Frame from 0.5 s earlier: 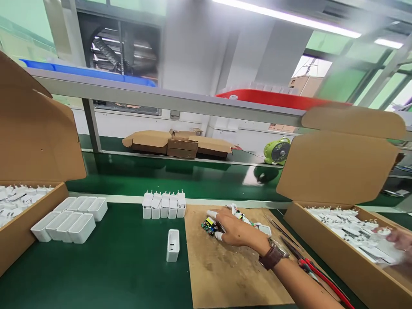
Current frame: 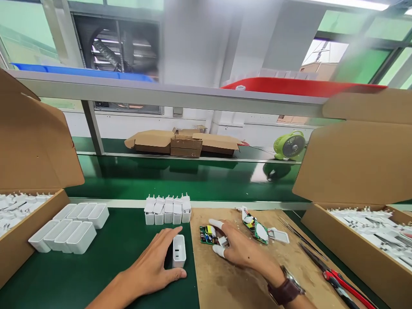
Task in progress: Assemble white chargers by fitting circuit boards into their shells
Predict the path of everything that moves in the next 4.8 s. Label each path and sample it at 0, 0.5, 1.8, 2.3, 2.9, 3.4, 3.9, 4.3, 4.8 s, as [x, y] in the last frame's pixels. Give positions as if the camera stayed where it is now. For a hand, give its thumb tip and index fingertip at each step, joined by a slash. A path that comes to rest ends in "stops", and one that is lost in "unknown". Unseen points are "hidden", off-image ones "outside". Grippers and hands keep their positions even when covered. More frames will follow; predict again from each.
white charger shell: [179, 251] [178, 246] [171, 244] [173, 246] [173, 246] [173, 246] [179, 253] [181, 252] [173, 253]
circuit board with wired white plug cap: [209, 234] [203, 230] [189, 242] [190, 244] [189, 243] [190, 243] [187, 249] [174, 245] [172, 243]
left hand: [180, 270]/[181, 228] [171, 259]/[173, 219] [171, 247]/[180, 226] [168, 248]/[181, 228] [169, 248]/[181, 228] [170, 248]/[180, 228] [179, 262]/[187, 234] [178, 255]/[175, 223] [174, 230]/[167, 240]
right hand: [219, 245]/[207, 222] [214, 242]/[204, 222] [204, 262]/[189, 226] [205, 267]/[188, 232] [202, 263]/[188, 234] [203, 265]/[187, 232] [192, 267]/[187, 236] [193, 253]/[183, 240] [192, 258]/[175, 250]

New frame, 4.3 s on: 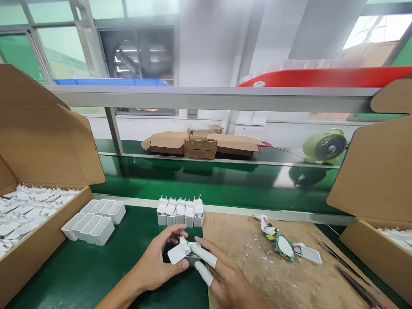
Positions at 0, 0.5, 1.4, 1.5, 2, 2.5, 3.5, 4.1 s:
white charger shell: [191, 259] [183, 260] [181, 257] [181, 259] [182, 261] [187, 261] [190, 256] [187, 257]
circuit board with wired white plug cap: [183, 251] [182, 248] [185, 246] [184, 248] [185, 249] [180, 247] [192, 243] [184, 245]
left hand: [187, 262]/[185, 228] [184, 235]/[176, 245] [164, 225]/[170, 225] [169, 231]/[177, 229] [184, 256]/[189, 245] [176, 245]/[177, 247] [183, 260]/[193, 235] [181, 260]/[190, 245]
right hand: [204, 262]/[193, 247] [202, 267]/[185, 256] [199, 265]/[180, 255] [198, 268]/[181, 259] [198, 268]/[185, 254] [194, 266]/[184, 262] [195, 262]/[192, 249] [195, 265]/[189, 257]

